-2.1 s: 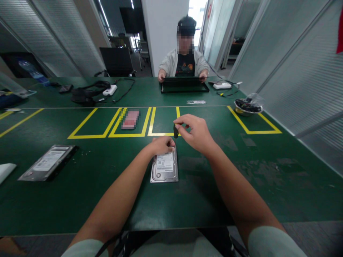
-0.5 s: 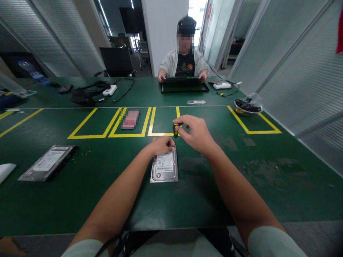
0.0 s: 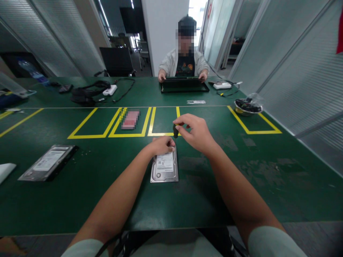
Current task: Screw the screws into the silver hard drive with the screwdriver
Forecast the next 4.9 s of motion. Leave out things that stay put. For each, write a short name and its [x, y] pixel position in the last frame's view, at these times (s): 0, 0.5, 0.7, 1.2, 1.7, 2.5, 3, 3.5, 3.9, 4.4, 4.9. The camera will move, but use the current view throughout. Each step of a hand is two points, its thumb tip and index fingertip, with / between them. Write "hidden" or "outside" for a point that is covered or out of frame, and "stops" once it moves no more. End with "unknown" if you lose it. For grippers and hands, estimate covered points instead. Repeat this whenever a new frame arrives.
black and yellow screwdriver: [176, 133] [176, 133] [176, 133] [177, 131] [180, 130] [190, 142] [191, 150] [191, 149] [192, 148] [191, 151] [191, 151]
left hand: [173, 149]/[173, 147] [173, 149]/[173, 147] [173, 150]/[173, 147] [173, 149]/[172, 147] [172, 149]/[172, 145] [172, 150]/[172, 145] [174, 149]/[167, 141] [153, 149]/[152, 145] [153, 146]/[153, 145] stops
right hand: [178, 127]/[174, 126] [176, 128]/[175, 126] [176, 128]/[175, 126] [177, 130]/[174, 122] [181, 127]/[177, 119] [192, 151]/[189, 152] [192, 160]/[189, 160] [193, 161]/[190, 159] [191, 160]/[190, 158] [176, 176]/[173, 168] [169, 184]/[166, 173]

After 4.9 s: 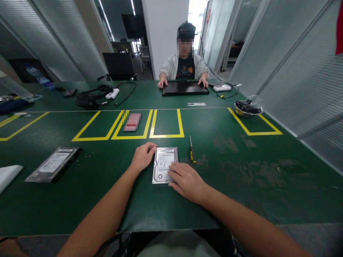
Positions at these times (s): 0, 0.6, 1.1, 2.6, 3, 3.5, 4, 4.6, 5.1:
left hand: [155, 148]/[156, 148] [155, 150]/[157, 145] [157, 148]/[157, 144] [165, 155]/[159, 144] [166, 161]/[161, 141] stops
right hand: [171, 184]/[167, 174] [172, 181]/[170, 172] [173, 182]/[170, 171] [176, 180]/[173, 172] [229, 159]/[229, 155] [277, 165]/[281, 165] [278, 165]/[279, 166] stops

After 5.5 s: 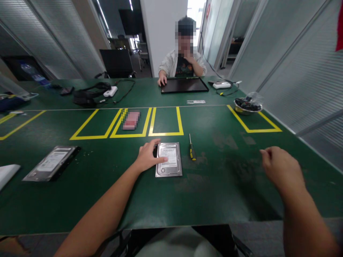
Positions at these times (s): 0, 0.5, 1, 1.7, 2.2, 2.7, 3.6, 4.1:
small silver screw: [260, 151] [174, 165] [164, 157] [169, 156] [169, 155] [159, 150] [159, 158] [159, 159]
left hand: [166, 159]/[160, 140] [166, 159]/[160, 140] [163, 153]/[162, 141] [168, 159]/[170, 156] [167, 159]/[169, 158] [158, 151]/[159, 151] [158, 159]/[158, 159] [158, 162]/[158, 159]
right hand: [261, 152]/[264, 157] [175, 164]/[176, 166] [166, 156]/[167, 160] [171, 153]/[172, 159] [170, 153]/[170, 160] [168, 163]/[164, 161] [165, 171]/[164, 170] [165, 171]/[164, 170]

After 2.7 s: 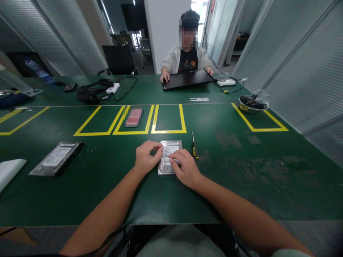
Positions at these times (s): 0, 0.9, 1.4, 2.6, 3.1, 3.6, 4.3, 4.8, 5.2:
black and yellow screwdriver: [195, 148] [195, 148] [195, 148] [195, 148] [195, 148] [195, 148] [195, 138] [195, 142] [206, 137]
small silver screw: [162, 148] [161, 156] stops
left hand: [161, 148]/[162, 148] [161, 157]/[161, 156] stops
right hand: [172, 160]/[168, 159] [168, 168]/[167, 168] [168, 168]/[167, 168] [176, 157]/[176, 158] [185, 149]/[185, 150] [193, 151]/[193, 148] [192, 153]/[194, 146] [197, 149]/[198, 144] [205, 131]/[208, 130]

